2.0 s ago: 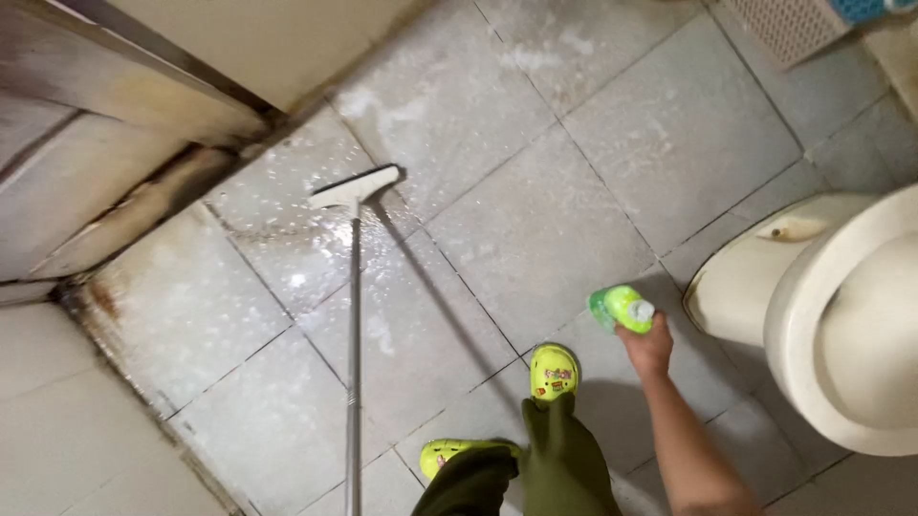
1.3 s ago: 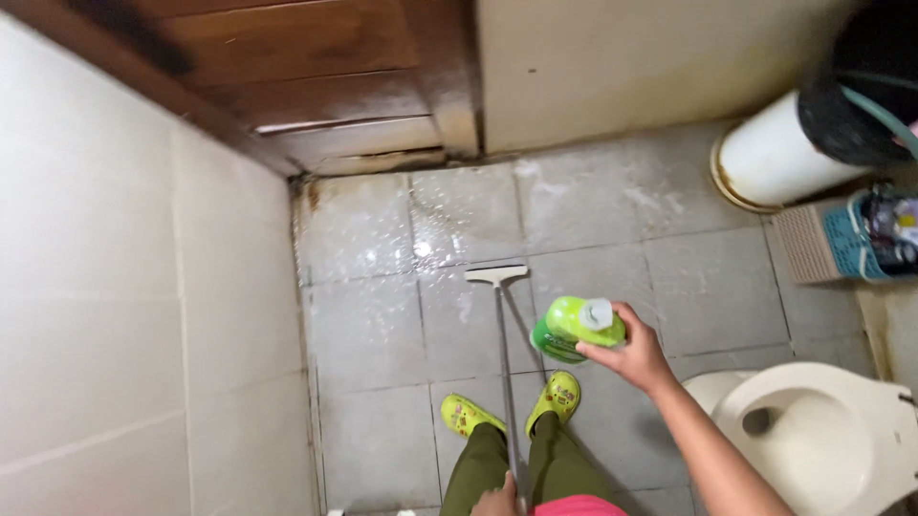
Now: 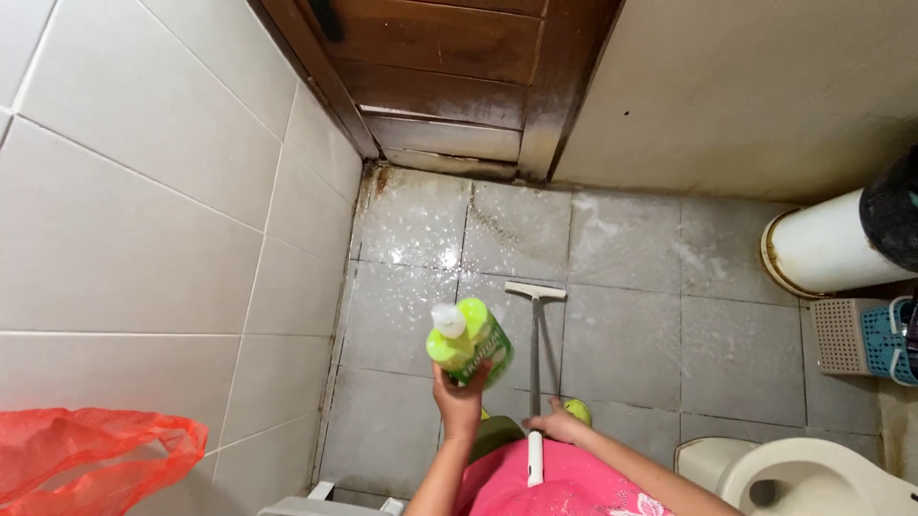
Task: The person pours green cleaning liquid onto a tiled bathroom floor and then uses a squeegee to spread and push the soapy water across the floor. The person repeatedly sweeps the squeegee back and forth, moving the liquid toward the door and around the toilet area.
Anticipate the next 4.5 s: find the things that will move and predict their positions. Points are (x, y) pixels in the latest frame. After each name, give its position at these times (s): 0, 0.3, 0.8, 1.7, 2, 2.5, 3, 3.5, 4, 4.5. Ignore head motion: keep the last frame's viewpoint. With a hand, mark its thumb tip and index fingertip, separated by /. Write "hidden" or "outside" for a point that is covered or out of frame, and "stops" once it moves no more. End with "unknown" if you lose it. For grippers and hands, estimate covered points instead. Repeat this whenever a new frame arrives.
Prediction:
green cleaning liquid bottle: (472, 345) (467, 311) (493, 275) (503, 282) (499, 294) (489, 315) (451, 307) (354, 279) (329, 260) (339, 252)
long-handled white floor squeegee: (535, 376) (553, 338) (560, 341) (426, 379) stops
left hand: (488, 363)/(453, 345) (483, 333)/(450, 311) (508, 298)/(476, 278) (518, 300)/(487, 294) (507, 292)/(490, 298) (483, 309)/(480, 319) (416, 298)/(443, 311) (362, 301)/(328, 273) (329, 279)/(299, 257) (342, 269)/(310, 246)
right hand: (521, 423)/(550, 397) (552, 367)/(549, 357) (555, 377)/(563, 367) (510, 210)/(507, 224) (511, 245)/(472, 235) (553, 312)/(524, 270) (465, 299)/(437, 285) (380, 289)/(346, 258) (344, 266)/(324, 241) (354, 255)/(331, 231)

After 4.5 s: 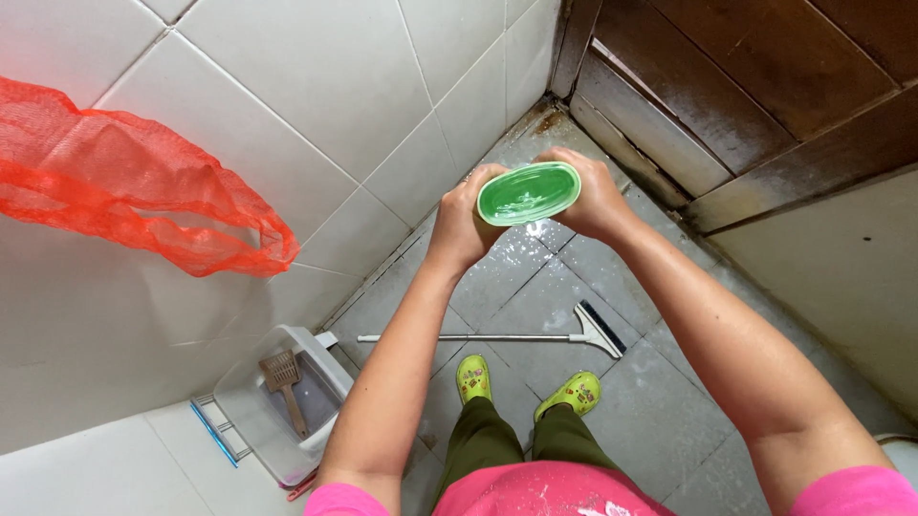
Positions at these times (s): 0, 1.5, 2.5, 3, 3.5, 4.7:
green cleaning liquid bottle: (528, 195) (425, 268) (435, 204) (408, 216) (371, 269) (500, 241)
long-handled white floor squeegee: (488, 338) (491, 341) (505, 289) (549, 247) (445, 197) (420, 180)
left hand: (522, 215)/(512, 173) (423, 280)/(411, 263) (446, 224)/(419, 200) (427, 237)/(392, 212) (381, 284)/(352, 261) (506, 266)/(483, 230)
right hand: (533, 205)/(532, 168) (428, 346)/(427, 346) (514, 296)/(512, 289) (549, 262)/(556, 253) (447, 207)/(455, 204) (508, 263)/(503, 217)

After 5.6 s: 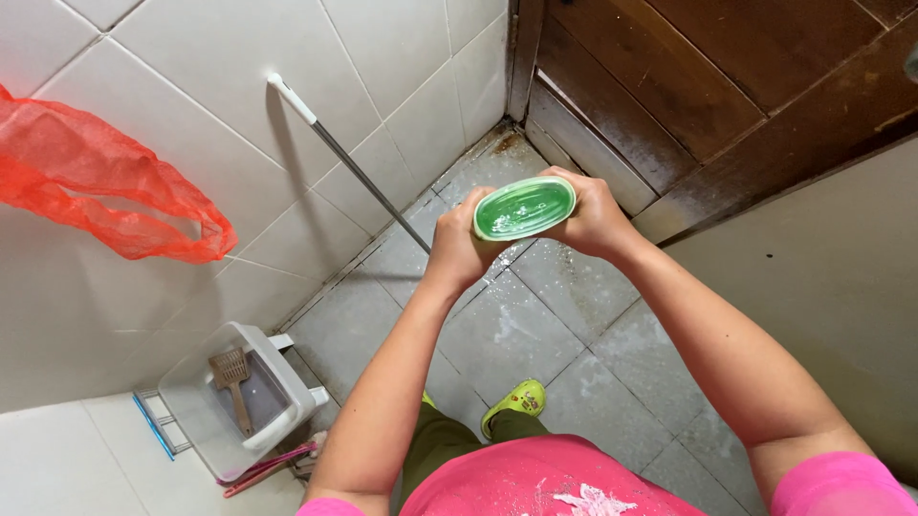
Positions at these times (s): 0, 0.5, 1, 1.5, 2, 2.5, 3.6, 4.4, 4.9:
green cleaning liquid bottle: (524, 209) (488, 214) (369, 257) (321, 363) (242, 420) (235, 418) (237, 403) stops
long-handled white floor squeegee: (373, 189) (373, 189) (373, 189) (373, 189) (373, 189) (373, 189) (373, 189) (356, 174) (424, 301)
left hand: (527, 238)/(504, 199) (493, 242)/(469, 205) (384, 279)/(351, 253) (282, 359)/(338, 346) (256, 412)/(238, 414) (254, 412)/(236, 430) (290, 398)/(295, 403) (326, 354)/(330, 349) (396, 328)/(423, 340)
right hand: (521, 231)/(528, 196) (487, 236)/(492, 199) (381, 282)/(374, 238) (360, 366)/(330, 366) (303, 371)/(269, 381) (258, 396)/(254, 375) (263, 378)/(270, 368) (337, 128)/(337, 120) (417, 344)/(413, 342)

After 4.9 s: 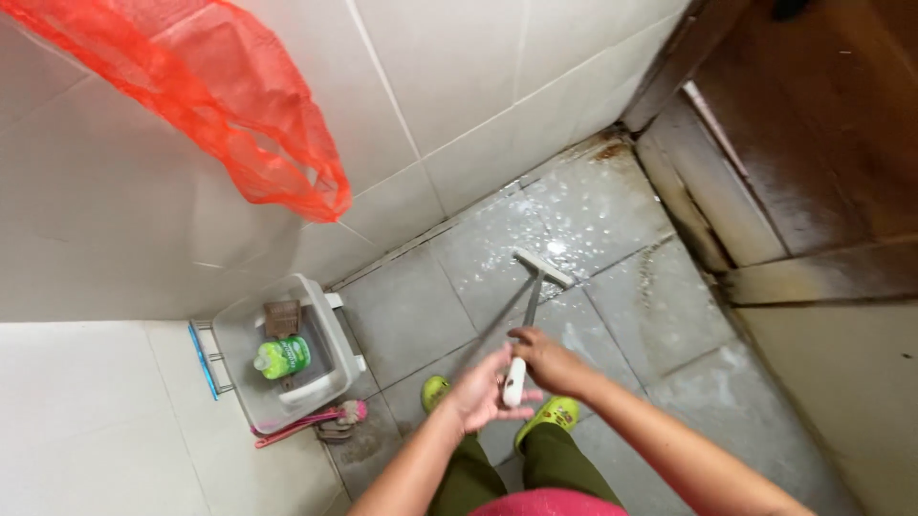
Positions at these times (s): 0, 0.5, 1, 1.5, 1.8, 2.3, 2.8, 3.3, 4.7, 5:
long-handled white floor squeegee: (529, 318) (584, 348) (581, 341) (552, 343) (552, 276) (570, 281) (528, 298) (586, 299) (603, 252) (623, 310)
left hand: (509, 347)/(527, 363) (614, 421)/(621, 419) (511, 389)/(517, 388) (468, 372)/(469, 368) (455, 376)/(456, 371) (498, 370)/(500, 366) (484, 394)/(478, 378) (529, 387)/(532, 370) (607, 349)/(591, 349) (543, 334)/(534, 331)
right hand: (514, 363)/(508, 359) (584, 398)/(594, 370) (638, 432)/(620, 399) (605, 447)/(599, 412) (570, 350)/(575, 326) (578, 351)/(587, 332) (514, 373)/(510, 342) (529, 359)/(532, 354) (595, 316)/(602, 303) (653, 406)/(651, 382)

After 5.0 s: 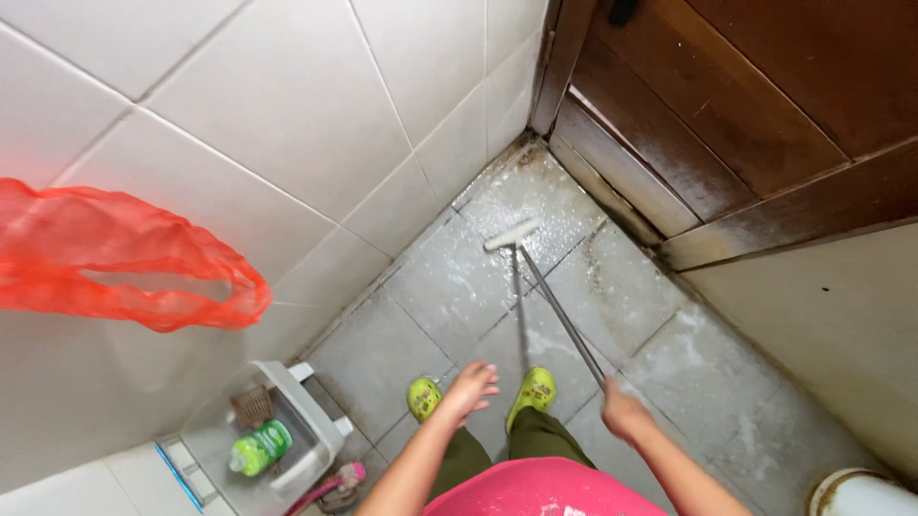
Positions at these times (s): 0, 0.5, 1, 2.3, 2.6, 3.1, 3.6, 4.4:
long-handled white floor squeegee: (564, 318) (522, 293) (514, 270) (550, 302) (505, 307) (460, 338) (527, 352) (542, 382)
left hand: (491, 367)/(486, 363) (375, 384)/(378, 381) (395, 384)/(396, 375) (414, 377)/(413, 372) (465, 358)/(472, 374) (379, 421)/(378, 422) (455, 430)/(445, 435) (447, 445)/(443, 436)
right hand: (610, 403)/(606, 378) (538, 358)/(544, 342) (529, 330)/(532, 317) (542, 364)/(555, 349) (477, 348)/(482, 348) (409, 406)/(412, 370) (472, 404)/(470, 390) (479, 419)/(471, 405)

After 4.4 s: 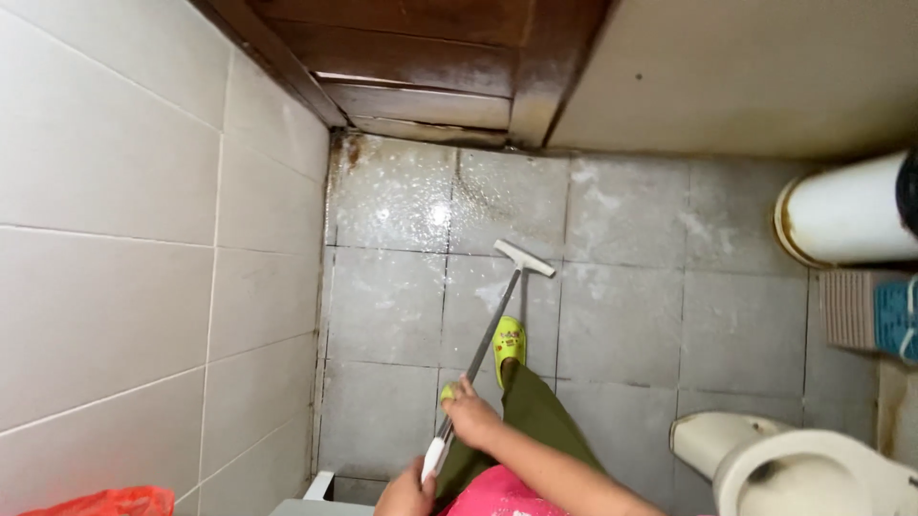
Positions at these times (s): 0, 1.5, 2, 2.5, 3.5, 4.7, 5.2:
long-handled white floor squeegee: (485, 344) (723, 307) (655, 341) (616, 353) (600, 258) (737, 282) (626, 274)
left hand: (432, 475)/(428, 467) (689, 410)/(680, 415) (615, 470)/(603, 478) (590, 451)/(585, 455) (625, 364)/(624, 369) (714, 356)/(692, 354) (609, 358)/(601, 359)
right hand: (460, 417)/(447, 411) (700, 344)/(688, 333) (643, 395)/(643, 368) (620, 415)/(606, 393) (593, 321)/(599, 308) (729, 321)/(724, 325) (638, 322)/(639, 309)

